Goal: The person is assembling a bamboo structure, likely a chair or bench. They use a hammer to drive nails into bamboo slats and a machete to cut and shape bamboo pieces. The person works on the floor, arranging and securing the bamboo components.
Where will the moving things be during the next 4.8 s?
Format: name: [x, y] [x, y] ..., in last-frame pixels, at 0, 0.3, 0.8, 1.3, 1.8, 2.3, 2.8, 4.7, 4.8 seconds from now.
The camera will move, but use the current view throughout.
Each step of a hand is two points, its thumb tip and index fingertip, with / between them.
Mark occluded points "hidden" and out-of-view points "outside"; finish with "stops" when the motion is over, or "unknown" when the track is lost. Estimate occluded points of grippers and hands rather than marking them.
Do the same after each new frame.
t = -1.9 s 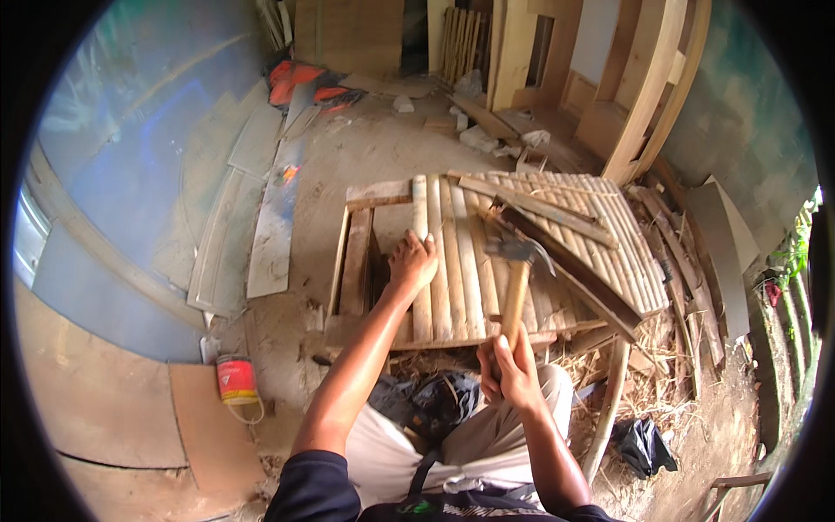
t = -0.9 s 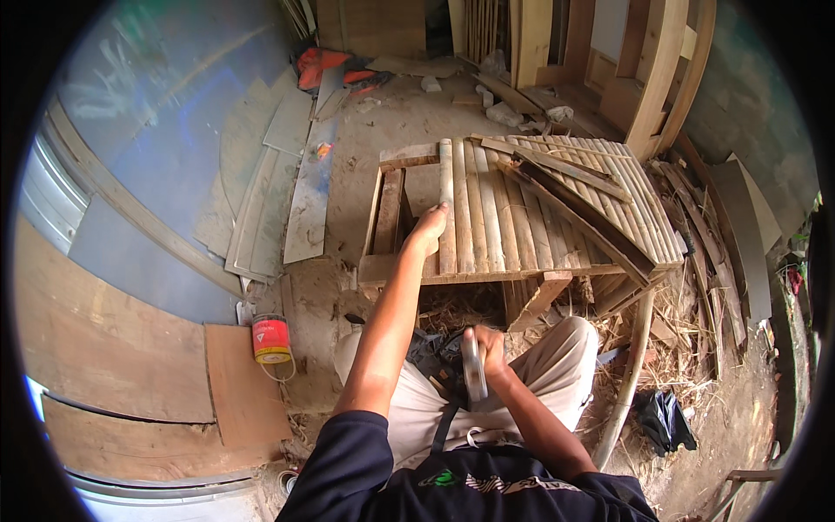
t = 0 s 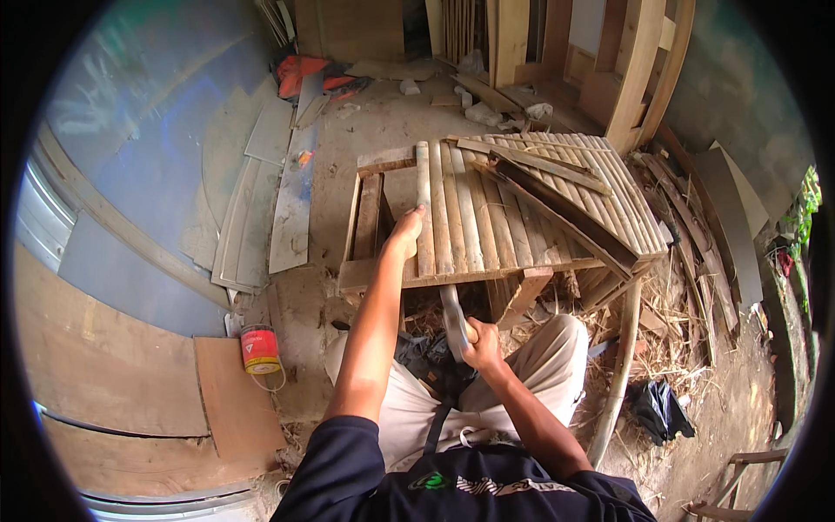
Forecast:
claw hammer with wooden handle: [461, 329] [460, 358] [467, 326] [482, 313] [505, 338] [490, 276] [529, 268] [482, 287] [495, 272]
left hand: [421, 206]/[425, 214] [435, 206]/[429, 213] [440, 210]/[433, 216] [437, 209]/[423, 212] [472, 232]/[464, 207] [455, 221]/[469, 207] [460, 220]/[469, 208] [442, 210]/[425, 188] [442, 208]/[428, 187]
right hand: [460, 323]/[465, 327] [460, 342]/[469, 350] [471, 339]/[476, 341] [484, 329]/[485, 336] [491, 356]/[492, 364] [502, 296]/[497, 325] [531, 308]/[509, 324] [495, 319]/[485, 342] [503, 300]/[493, 324]

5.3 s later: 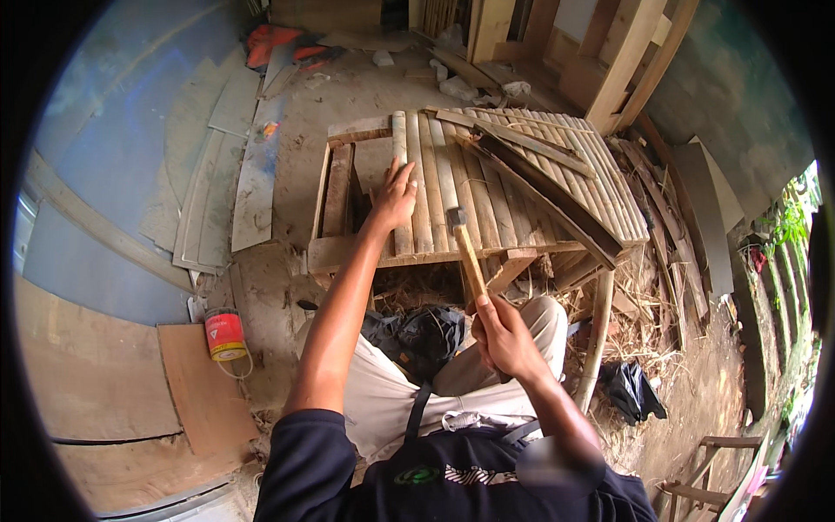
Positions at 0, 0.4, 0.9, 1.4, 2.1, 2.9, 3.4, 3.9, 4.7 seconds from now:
claw hammer with wooden handle: [470, 262] [511, 274] [468, 297] [494, 327] [489, 267] [622, 305] [611, 191] [612, 177] [618, 203]
long flat split bamboo strip: [519, 137] [519, 137] [519, 137] [519, 137] [519, 137] [519, 137] [519, 137] [511, 138] [431, 201]
left hand: [413, 179]/[412, 160] [444, 198]/[450, 179] [448, 202]/[450, 186] [445, 200]/[449, 186] [440, 197]/[446, 184] [560, 219]/[551, 182] [554, 215]/[542, 180] [557, 210]/[545, 178] [472, 270]/[502, 257]
right hand: [485, 296]/[469, 321] [508, 316]/[483, 335] [467, 326]/[468, 333] [487, 344]/[472, 342] [500, 299]/[487, 323] [616, 330]/[599, 337] [615, 209]/[619, 205] [570, 177]/[578, 173] [505, 321]/[478, 333]

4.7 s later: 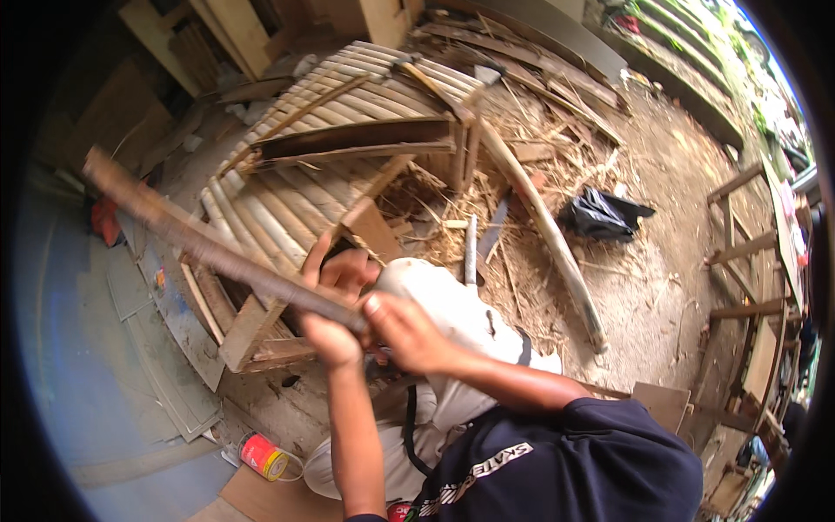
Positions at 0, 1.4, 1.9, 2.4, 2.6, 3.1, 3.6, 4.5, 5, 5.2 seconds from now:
machete with wooden handle: [471, 254] [436, 125] [150, 126] hidden hidden hidden hidden [129, 410] [150, 422] [143, 412]
long flat split bamboo strip: [235, 258] [235, 241] [97, 283] hidden hidden hidden hidden [154, 392] [164, 397] [169, 392]
left hand: [299, 283]/[324, 242] [272, 306]/[295, 311] [122, 369]/[147, 385] unknown
right hand: [369, 293]/[363, 319] [414, 239]/[427, 217] [119, 266]/[157, 236] unknown

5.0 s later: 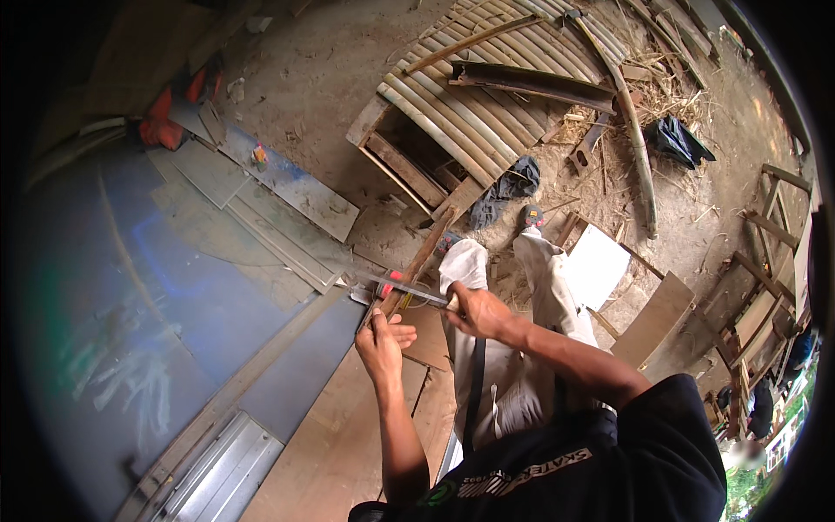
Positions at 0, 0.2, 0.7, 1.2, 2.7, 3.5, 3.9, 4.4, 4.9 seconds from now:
machete with wooden handle: [407, 288] [396, 283] [391, 300] [436, 232] [458, 252] [423, 276] [443, 237] [469, 226] [441, 255]
left hand: [375, 309]/[395, 315] [367, 307]/[386, 313] [371, 313]/[394, 321] [364, 316]/[391, 327] [372, 312]/[394, 323] [388, 320]/[404, 323] [387, 323]/[405, 328] [382, 320]/[403, 334] [373, 320]/[397, 338]
right hand: [449, 315]/[459, 297] [445, 307]/[453, 287] [460, 294]/[464, 278] [474, 259]/[482, 253] [496, 256]/[504, 254] [464, 286]/[468, 273] [478, 250]/[486, 251] [490, 243]/[496, 238] [488, 255]/[494, 252]

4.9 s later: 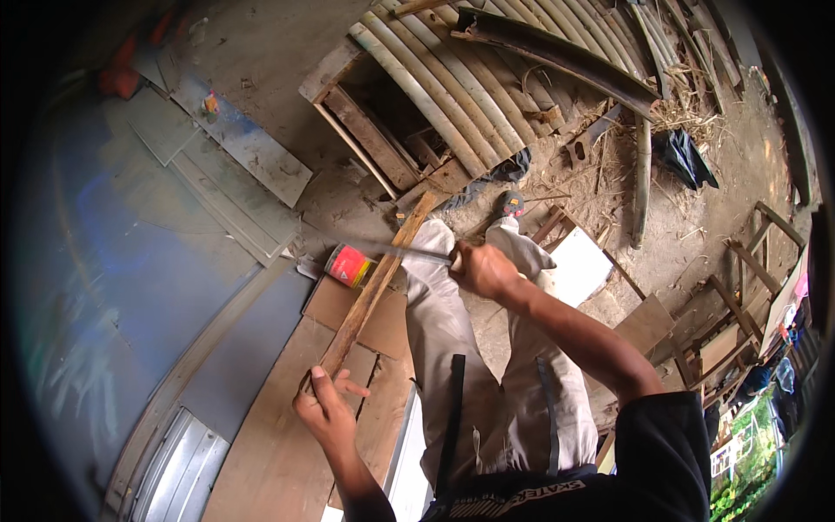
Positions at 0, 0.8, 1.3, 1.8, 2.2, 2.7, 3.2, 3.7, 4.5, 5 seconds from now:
machete with wooden handle: [404, 251] [386, 247] [437, 233] [484, 185] hidden [535, 196] [407, 291] [349, 295] [440, 219] [442, 210]
long flat split bamboo strip: [376, 284] [376, 284] [371, 278] [377, 299] [409, 334] [357, 427] [381, 335] [377, 274] [358, 269] [364, 270]
left hand: [315, 364]/[346, 380] [313, 363]/[342, 370] [300, 357]/[330, 363] [347, 432]/[357, 420] [382, 427]/[355, 418] [319, 504]/[298, 503] [357, 361]/[345, 349] [339, 325]/[328, 317] [311, 332]/[295, 324] [302, 353]/[309, 359]
right hand: [463, 259]/[470, 254] [460, 252]/[463, 240] [468, 245]/[476, 243] [450, 235]/[444, 249] [511, 438]/[472, 350] [495, 259]/[492, 269] [464, 354]/[491, 334] [417, 329]/[433, 306] [471, 250]/[483, 255] [430, 257]/[444, 268]

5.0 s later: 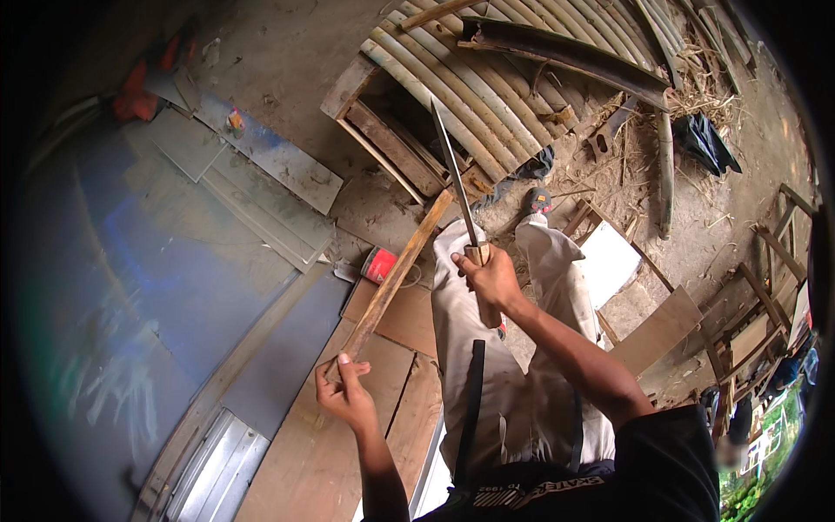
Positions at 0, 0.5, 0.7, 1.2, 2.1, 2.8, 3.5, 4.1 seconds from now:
machete with wooden handle: [467, 215] [359, 355] [368, 345] [441, 248] [437, 242] [372, 341] [393, 315] [400, 323]
long flat split bamboo strip: [395, 277] [406, 280] [420, 276] [416, 313] [407, 307] [406, 310] [413, 308] [414, 313]
left hand: [340, 354]/[346, 360] [356, 356]/[374, 371] [380, 354]/[384, 371] [382, 388]/[384, 407] [379, 384]/[379, 375] [370, 392]/[365, 391] [385, 393]/[377, 390] [385, 395]/[379, 394]
right hand: [458, 261]/[472, 271] [428, 364]/[427, 340] [436, 355]/[437, 332] [423, 286]/[434, 305] [429, 289]/[441, 302] [437, 353]/[444, 330] [463, 319]/[472, 303] [468, 331]/[474, 313]

